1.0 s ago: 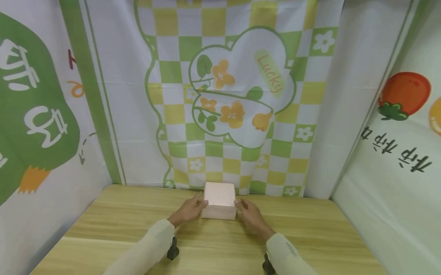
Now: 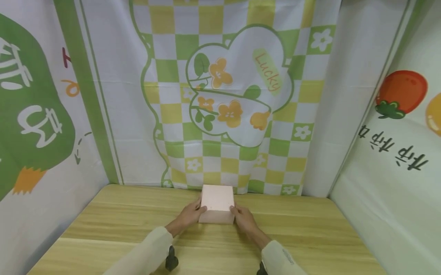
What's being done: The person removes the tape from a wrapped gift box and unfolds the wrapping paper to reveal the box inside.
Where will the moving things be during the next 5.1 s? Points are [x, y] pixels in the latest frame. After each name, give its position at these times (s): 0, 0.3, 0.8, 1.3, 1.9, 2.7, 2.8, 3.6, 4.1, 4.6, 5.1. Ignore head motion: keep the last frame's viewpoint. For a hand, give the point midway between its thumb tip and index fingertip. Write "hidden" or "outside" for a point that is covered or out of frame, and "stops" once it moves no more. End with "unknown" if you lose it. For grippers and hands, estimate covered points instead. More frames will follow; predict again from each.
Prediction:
pink wrapped gift box: [217, 204] [217, 209] [218, 215] [218, 218] [217, 213] [217, 215] [216, 214] [218, 213] [218, 212] [218, 217] [218, 221]
left hand: [207, 199] [207, 204] [207, 212] [208, 213] [206, 210] [204, 197] [204, 196] [205, 197] [205, 202] [205, 202] [203, 209]
right hand: [235, 203] [235, 207] [236, 215] [237, 214] [235, 212] [234, 209] [234, 206] [238, 198] [237, 203] [234, 210] [236, 210]

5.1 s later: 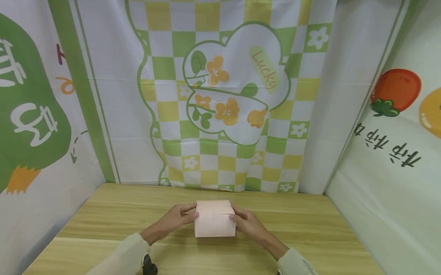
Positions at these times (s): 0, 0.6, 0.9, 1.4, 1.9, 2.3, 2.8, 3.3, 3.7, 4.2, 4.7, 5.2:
left hand: [201, 207] [202, 216] [205, 214] [212, 215] stops
right hand: [233, 207] [233, 218] [232, 215] [227, 212] stops

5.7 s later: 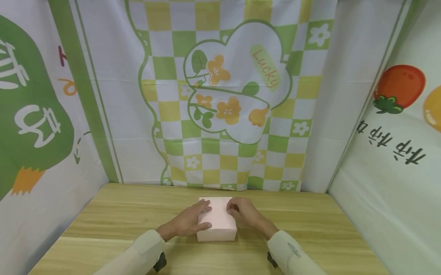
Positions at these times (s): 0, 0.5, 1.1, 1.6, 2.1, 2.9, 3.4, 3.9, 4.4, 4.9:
right hand: [231, 210] [231, 209] [233, 209] [235, 210] [237, 210] [238, 208] [240, 207] [245, 198] [232, 211] [233, 211]

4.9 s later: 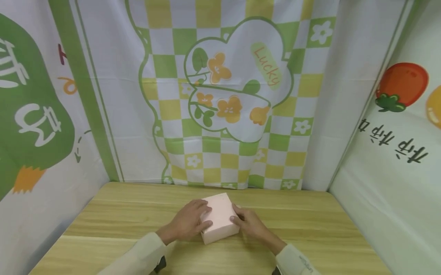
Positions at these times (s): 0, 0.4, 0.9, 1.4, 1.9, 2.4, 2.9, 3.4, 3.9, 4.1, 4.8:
right hand: [234, 210] [235, 209] [236, 208] [243, 200] [237, 205] [236, 212] stops

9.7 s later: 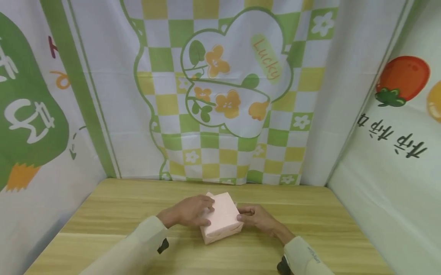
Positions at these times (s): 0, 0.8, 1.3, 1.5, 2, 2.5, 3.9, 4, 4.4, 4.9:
right hand: [240, 212] [241, 209] [238, 203] [237, 204] [236, 204] [236, 204] [234, 208] stops

